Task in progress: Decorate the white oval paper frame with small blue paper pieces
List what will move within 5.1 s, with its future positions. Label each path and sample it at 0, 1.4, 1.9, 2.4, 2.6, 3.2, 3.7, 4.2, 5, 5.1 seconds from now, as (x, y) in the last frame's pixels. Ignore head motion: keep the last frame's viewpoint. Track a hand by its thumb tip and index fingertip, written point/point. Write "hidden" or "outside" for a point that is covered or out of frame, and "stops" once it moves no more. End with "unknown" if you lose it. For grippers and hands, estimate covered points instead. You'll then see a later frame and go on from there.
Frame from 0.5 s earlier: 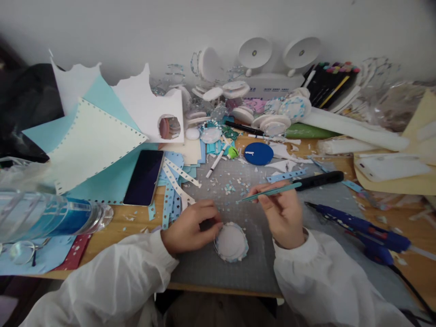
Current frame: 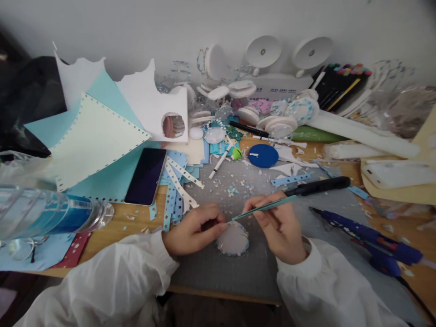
teal tweezers: (266, 207) (261, 209) (261, 204) (258, 203) (258, 203) (273, 194) (268, 203) (272, 202) (263, 220) (268, 216)
white oval paper frame with blue trim: (232, 239) (233, 234) (234, 237) (232, 241) (233, 244) (232, 244) (231, 251) stops
left hand: (227, 226)/(221, 234) (227, 220)/(224, 226) (228, 220)/(224, 229) (227, 220)/(221, 231) (227, 219)/(221, 230) (226, 219)/(220, 231) (229, 229)/(226, 237) (224, 215)/(228, 224) (227, 217)/(226, 215) (226, 214)/(225, 217)
right hand: (257, 211)/(260, 209) (254, 212)/(256, 210) (253, 208)/(254, 206) (251, 207)/(251, 205) (252, 207)/(252, 205) (262, 197)/(264, 195) (252, 197)/(253, 198) (258, 196)/(259, 200) (248, 220)/(255, 221) (251, 215)/(257, 216)

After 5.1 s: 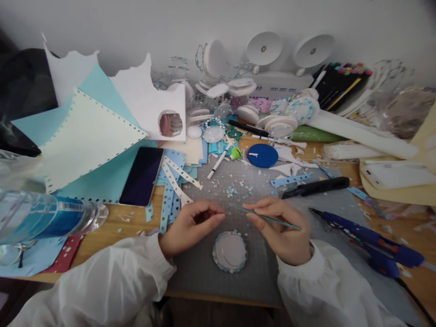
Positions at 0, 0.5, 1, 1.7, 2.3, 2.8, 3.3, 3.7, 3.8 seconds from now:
teal tweezers: (268, 218) (267, 207) (266, 208) (257, 214) (260, 212) (261, 215) (259, 217) (258, 213) (258, 213)
small blue paper piece: hidden hidden (239, 201) (223, 218) (225, 216) (225, 218) (226, 222) stops
left hand: (225, 216)/(224, 218) (215, 203)/(215, 217) (216, 204)/(215, 218) (227, 225)/(227, 218) (225, 219)/(221, 221) (227, 222)/(222, 224) (229, 226)/(223, 227) stops
right hand: (251, 217)/(257, 218) (252, 203)/(256, 205) (252, 205)/(255, 208) (250, 214)/(257, 213) (252, 212)/(259, 211) (250, 217)/(258, 215) (249, 218)/(257, 218) (250, 214)/(258, 214) (252, 213)/(259, 212)

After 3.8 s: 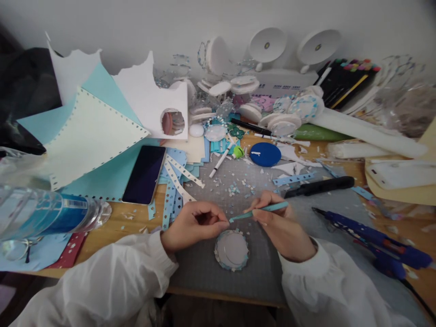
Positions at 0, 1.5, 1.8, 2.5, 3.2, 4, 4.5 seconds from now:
teal tweezers: (261, 212) (204, 237) (203, 238) (207, 245) (212, 248) stops
blue hot glue gun: (384, 243) (384, 243) (384, 243) (407, 247) (282, 208) stops
small blue paper piece: (231, 221) (209, 194) (210, 196) (216, 201) (224, 212) stops
left hand: (231, 226)/(225, 228) (213, 211)/(206, 219) (211, 212)/(201, 221) (216, 219)/(203, 225) (223, 231)/(207, 233) stops

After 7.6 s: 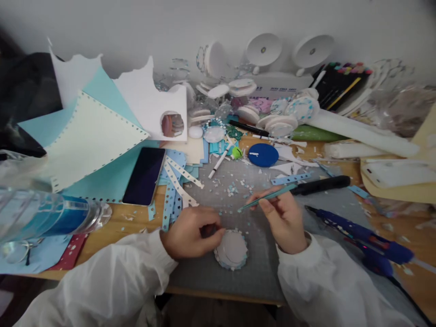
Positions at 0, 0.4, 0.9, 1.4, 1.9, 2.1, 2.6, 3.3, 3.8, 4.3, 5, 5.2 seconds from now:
teal tweezers: (270, 196) (264, 206) (263, 204) (263, 205) (262, 205) (262, 204) (260, 205) (258, 206) (264, 207) (258, 205) (256, 206) (255, 209)
white oval paper frame with blue trim: (231, 249) (233, 243) (233, 241) (231, 240) (231, 239) (231, 240) (230, 239) (232, 238) (231, 237) (230, 237) (226, 251) (228, 250)
small blue paper piece: (240, 210) (236, 225) (235, 224) (236, 223) (234, 222) (234, 222) (234, 223) hidden hidden hidden hidden hidden
left hand: (222, 232)/(217, 237) (226, 229)/(219, 235) (227, 227)/(219, 234) (226, 224)/(218, 231) stops
right hand: (261, 199)/(262, 199) (258, 208)/(258, 208) (254, 208)/(254, 208) (254, 207)/(254, 207) (254, 209)/(254, 207) (254, 208)/(253, 206) (252, 208)/(251, 207) (251, 206)/(252, 207) (253, 211)/(254, 210) (252, 206)/(251, 205) (257, 200)/(255, 200) (253, 206)/(253, 205)

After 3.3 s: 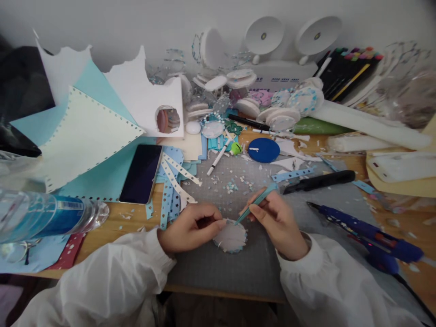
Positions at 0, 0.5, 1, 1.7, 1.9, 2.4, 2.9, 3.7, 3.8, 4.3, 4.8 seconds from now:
white oval paper frame with blue trim: (230, 236) (229, 235) (227, 235) (224, 250) (225, 249) (225, 249) (222, 258) (229, 250) stops
left hand: (226, 222)/(217, 232) (225, 222)/(211, 234) (225, 220)/(210, 234) (225, 221)/(206, 234) (225, 221)/(207, 234) (225, 223)/(209, 237) (225, 226)/(205, 239) (227, 233)/(220, 243) (226, 231)/(222, 238) (220, 209)/(223, 204) (222, 212)/(224, 205)
right hand: (249, 203)/(251, 204) (252, 209)/(253, 207) (251, 203)/(250, 202) (256, 196)/(254, 197) (252, 203)/(252, 202) (248, 206)/(253, 208) (252, 198)/(254, 200) (245, 199)/(246, 200) (246, 198)/(247, 199) (249, 201)/(257, 201) (249, 205)/(255, 204)

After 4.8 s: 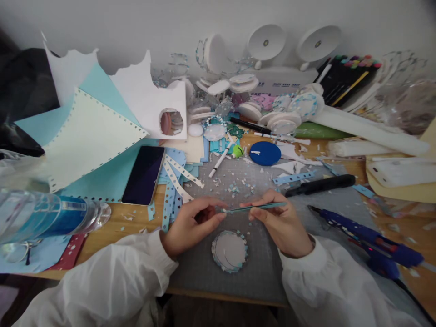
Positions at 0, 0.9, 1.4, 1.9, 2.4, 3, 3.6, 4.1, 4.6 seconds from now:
teal tweezers: (258, 207) (256, 206) (258, 204) (262, 208) (259, 209) (258, 209) (258, 209) (261, 206) (273, 199)
small blue paper piece: (224, 211) (226, 215) (226, 217) (227, 219) (229, 221) (228, 222) (229, 223) (235, 222) (243, 210)
left hand: (224, 215)/(226, 208) (226, 217)/(223, 220) (226, 218)/(223, 221) (227, 219)/(225, 222) (227, 223)/(227, 226) (227, 224)/(227, 226) (228, 224)/(229, 226) (228, 224)/(228, 224) (221, 205)/(212, 205)
right hand: (251, 208)/(257, 208) (251, 206)/(255, 205) (258, 198)/(258, 196) (257, 203)/(259, 207) (252, 203)/(254, 207) (252, 202)/(253, 207) (251, 203)/(253, 208) (258, 198)/(260, 205) (270, 191)/(274, 198)

